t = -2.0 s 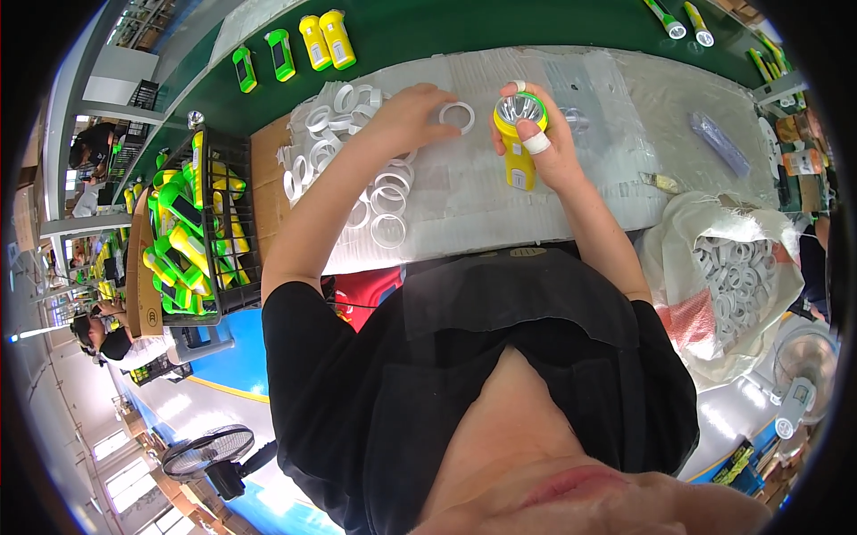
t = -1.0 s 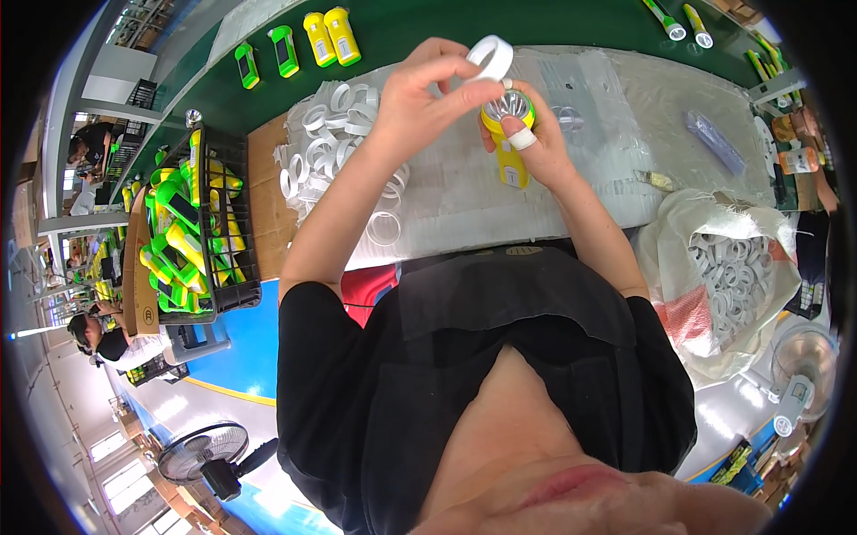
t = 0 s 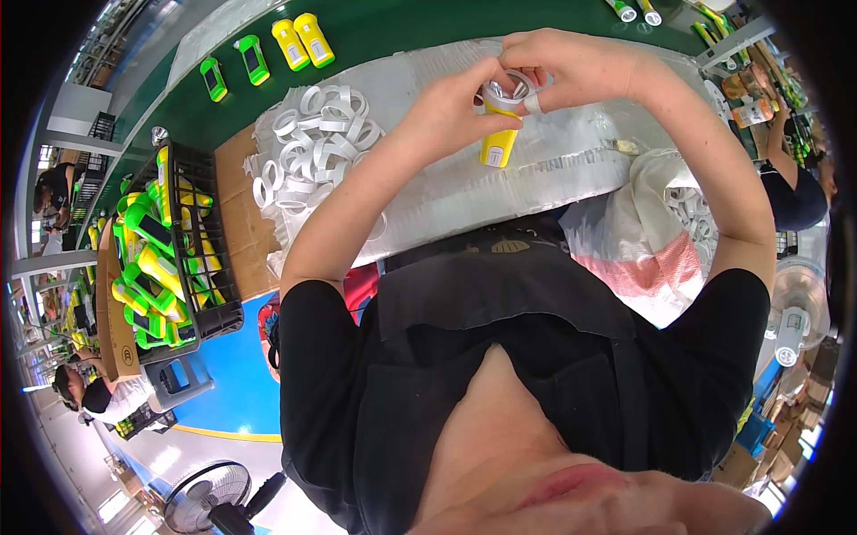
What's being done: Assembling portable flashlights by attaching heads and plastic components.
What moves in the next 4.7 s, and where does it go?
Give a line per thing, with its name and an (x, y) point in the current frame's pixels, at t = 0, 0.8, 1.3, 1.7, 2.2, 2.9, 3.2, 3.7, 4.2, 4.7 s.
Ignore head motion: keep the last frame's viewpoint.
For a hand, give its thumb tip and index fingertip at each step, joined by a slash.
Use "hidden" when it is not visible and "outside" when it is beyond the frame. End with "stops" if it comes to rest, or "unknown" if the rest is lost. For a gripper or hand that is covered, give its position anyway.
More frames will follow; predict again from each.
yellow and green flashlight: (501, 126) (507, 126) (508, 126) (512, 120) (493, 55) outside stops
yellow and green flashlight: (313, 40) (313, 40) (313, 40) (313, 40) (313, 40) (381, 3) (496, 66) (518, 165) (569, 164) (588, 157)
white plastic ring: (505, 91) (514, 88) (519, 86) (531, 85) (566, 43) outside stops
left hand: (515, 122)/(502, 86) (530, 112)/(515, 79) (532, 119)/(520, 85) (536, 123)/(533, 74) (500, 84)/(482, 64) (410, 41)/(407, 33) (473, 92)/(467, 75) (496, 100)/(512, 94) (567, 134)/(573, 97) (524, 102)/(519, 77)
right hand: (533, 102)/(521, 77) (511, 81)/(538, 62) (514, 88)/(535, 71) (527, 89)/(535, 69) (511, 25)/(502, 25) outside/(471, 11) (499, 22)/(474, 35) (497, 131)/(472, 124) (552, 128)/(529, 116) (571, 123)/(543, 113)

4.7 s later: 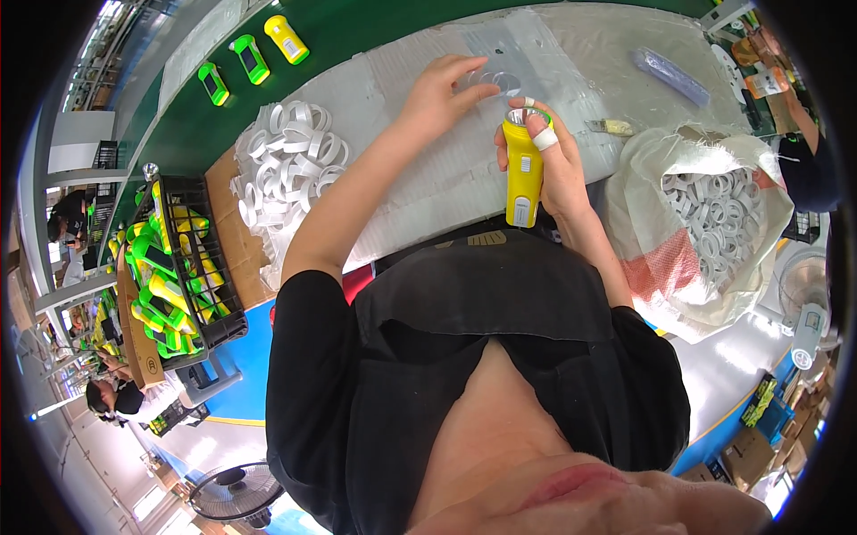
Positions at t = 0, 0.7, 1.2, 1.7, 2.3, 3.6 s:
yellow and green flashlight: (524, 167) (408, 200) (394, 126) (404, 131) (418, 131) (450, 130)
white plastic ring: hidden hidden (336, 226) (387, 89) (438, 78) (476, 69)
clear plastic lens: (482, 83) (449, 81) (418, 81) (407, 88) (438, 75) hidden
left hand: (492, 88)/(486, 61) (416, 155)/(426, 124) (362, 232)/(348, 197) (411, 122)/(397, 94) (457, 116)/(434, 83) (480, 106)/(461, 75)
right hand: (535, 112)/(508, 101) (417, 147)/(401, 132) (410, 88)/(401, 67) (409, 105)/(397, 70) (459, 85)/(428, 50) (469, 82)/(504, 52)

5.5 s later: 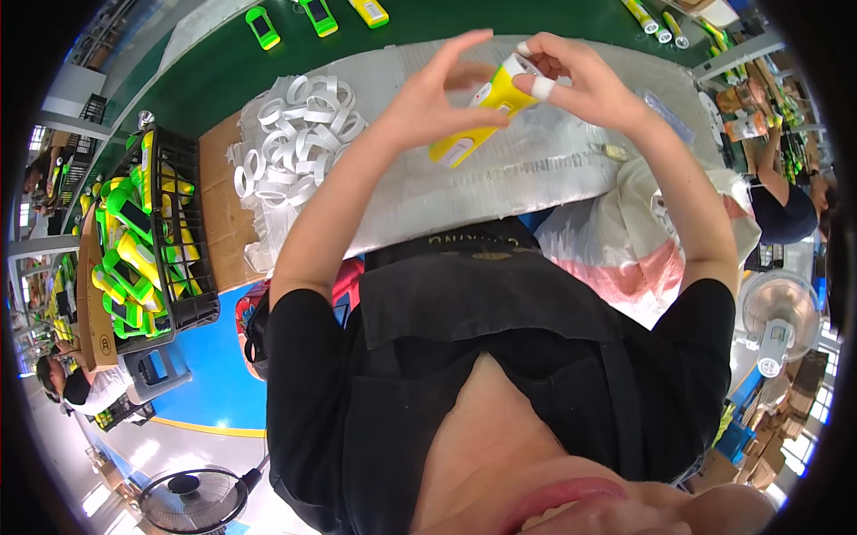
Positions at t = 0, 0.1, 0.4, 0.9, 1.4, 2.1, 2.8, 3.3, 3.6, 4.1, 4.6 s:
yellow and green flashlight: (485, 111) (487, 100) (484, 40) outside (644, 13) stops
yellow and green flashlight: (370, 11) (370, 11) (370, 11) outside (487, 73) (501, 180) (545, 164) (488, 176) (454, 139) (464, 113) (468, 114)
white plastic ring: (522, 70) (528, 58) (589, 41) (636, 34) (663, 32) stops
white plastic ring: hidden hidden hidden hidden hidden (347, 179) (347, 179) (347, 179) (357, 167) (375, 145) (443, 73)
clear plastic lens: hidden hidden hidden hidden hidden hidden (535, 96) (494, 99) (461, 103) (461, 82) (473, 82)
left hand: (497, 117)/(492, 47) (491, 127)/(494, 66) (486, 71)/(471, 48) (396, 20)/(390, 10) (431, 57)/(427, 55) (495, 121)/(518, 120) (517, 107)/(522, 79) (467, 144)/(493, 125) (431, 138)/(413, 91) (383, 151)/(375, 126) (452, 112)/(447, 79)
right hand: (521, 77)/(521, 61) (531, 70)/(526, 57) (506, 18)/(491, 16) outside (487, 23)/(462, 33) (485, 125)/(461, 119) (540, 128)/(519, 118) (469, 143)/(451, 136) (463, 104)/(435, 89) (454, 86)/(441, 67) (447, 95)/(435, 69)

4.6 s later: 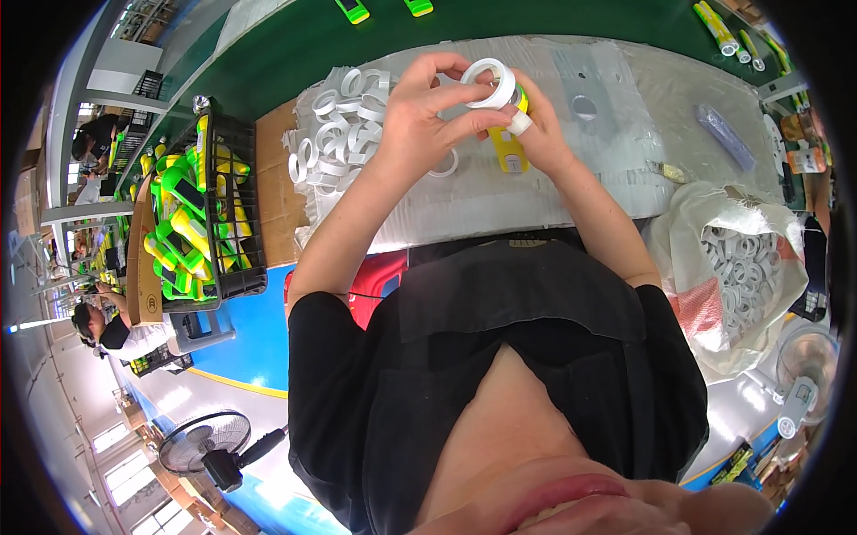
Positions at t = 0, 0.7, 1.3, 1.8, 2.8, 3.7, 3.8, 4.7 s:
yellow and green flashlight: (509, 131) (516, 143) (522, 150) (523, 155) (539, 132) outside (732, 43) (732, 43)
green flashlight with solar panel: (419, 5) (419, 5) (419, 5) (419, 5) (419, 5) outside outside (538, 198)
white plastic ring: (487, 84) (540, 96) (557, 89) (557, 88) (584, 77) (731, 61) (745, 62) (745, 62)
clear plastic lens: (522, 92) (540, 93) hidden hidden hidden hidden hidden hidden
left hand: (499, 123)/(493, 90) (550, 131)/(541, 94) (561, 122)/(551, 87) (556, 117)/(550, 85) (546, 139)/(536, 43) (479, 11)/outside (507, 29)/(507, 9) (543, 146)/(565, 141)
right hand: (494, 105)/(484, 76) (563, 106)/(557, 82) (560, 123)/(576, 88) (553, 85)/(582, 65) (584, 79)/(577, 58) outside outside (528, 148)/(516, 129)

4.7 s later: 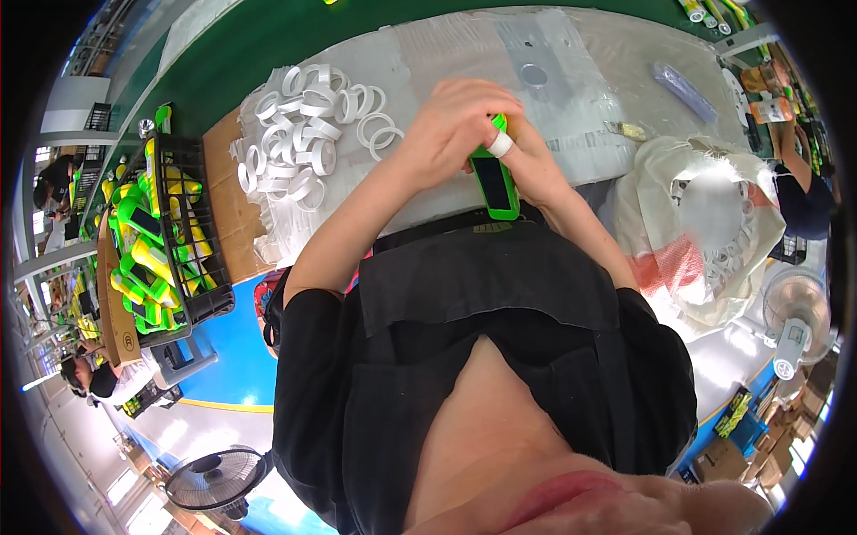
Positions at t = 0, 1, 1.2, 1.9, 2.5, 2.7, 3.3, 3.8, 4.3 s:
green flashlight with solar panel: (494, 171) (546, 165) (523, 166) (475, 102) (467, 100) (470, 101) (489, 104) (491, 103) (487, 139)
white plastic ring: (387, 144) (387, 144) (387, 144) (392, 152) (444, 54) (457, 57) (500, 61) (501, 56) (535, 81)
clear plastic lens: hidden (539, 112) (515, 115) (476, 64) (465, 60) (461, 58) (502, 56) (502, 51) hidden
left hand: (493, 117)/(516, 109) (521, 116)/(544, 97) (500, 124)/(526, 100) (407, 166)/(408, 124) (467, 89)/(450, 59) (479, 92)/(469, 62) (515, 98)/(499, 61) (516, 89)/(501, 53) (505, 175)/(530, 153)
right hand: (478, 122)/(464, 105) (543, 121)/(519, 108) (515, 123)/(494, 112) (464, 71)/(456, 48) (459, 69)/(445, 45) (481, 61)/(466, 17) (521, 80)/(504, 49) (509, 77)/(504, 42) (518, 100)/(489, 46)

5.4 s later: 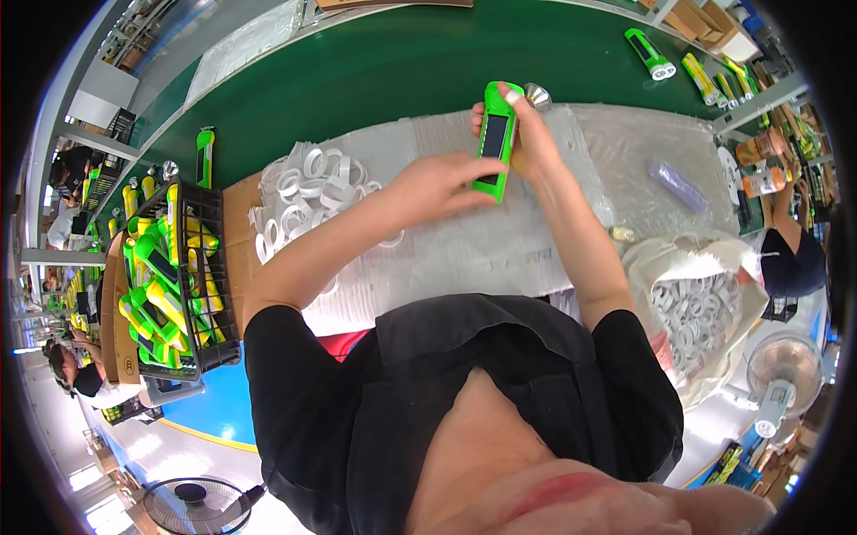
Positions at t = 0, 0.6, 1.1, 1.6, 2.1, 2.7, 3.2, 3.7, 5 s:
green flashlight with solar panel: (497, 140) (482, 288) (501, 285) (532, 281) (524, 283) (512, 285) (479, 286) (476, 225) (480, 217)
white plastic ring: (388, 233) (388, 233) (388, 233) (388, 233) (388, 233) (388, 233) (388, 233) (389, 223) (460, 177)
clear plastic lens: hidden hidden hidden hidden (523, 184) (509, 241) (491, 220) (473, 199) hidden
left hand: (488, 201)/(502, 171) (473, 210)/(482, 197) (510, 234)/(520, 223) (555, 243)/(578, 233) (535, 191)/(536, 164) (501, 253)/(525, 227) (463, 253)/(487, 234) (392, 241)/(418, 212) (463, 206)/(461, 180)
right hand: (510, 84)/(486, 88) (476, 282)/(451, 244) (493, 256)/(481, 240) (551, 235)/(541, 215) unknown

